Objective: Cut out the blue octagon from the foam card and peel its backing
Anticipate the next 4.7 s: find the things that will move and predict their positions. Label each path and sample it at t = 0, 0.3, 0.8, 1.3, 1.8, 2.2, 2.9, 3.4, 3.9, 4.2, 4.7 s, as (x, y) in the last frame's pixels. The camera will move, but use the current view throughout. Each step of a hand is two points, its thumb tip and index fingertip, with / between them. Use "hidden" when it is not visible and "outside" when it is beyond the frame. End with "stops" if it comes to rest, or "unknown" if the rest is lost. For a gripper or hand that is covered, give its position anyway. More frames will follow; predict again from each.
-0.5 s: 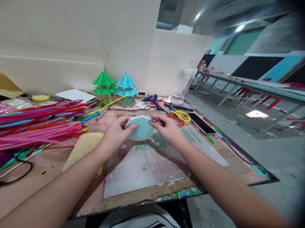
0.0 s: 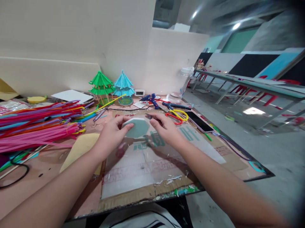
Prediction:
small metal craft blade: (149, 117) (147, 120) (147, 122) (147, 120) (146, 121) (146, 122) (146, 122) (146, 122) (144, 123) (146, 124) (153, 124)
right hand: (148, 121)/(145, 117) (147, 124)/(144, 119) (146, 125)/(143, 121) (147, 123)/(145, 119) (147, 124)/(144, 121) (146, 125)/(143, 122) (146, 125)/(143, 121) (147, 124)/(144, 122) (144, 126)/(142, 123) (145, 125)/(143, 123) (146, 125)/(146, 127)

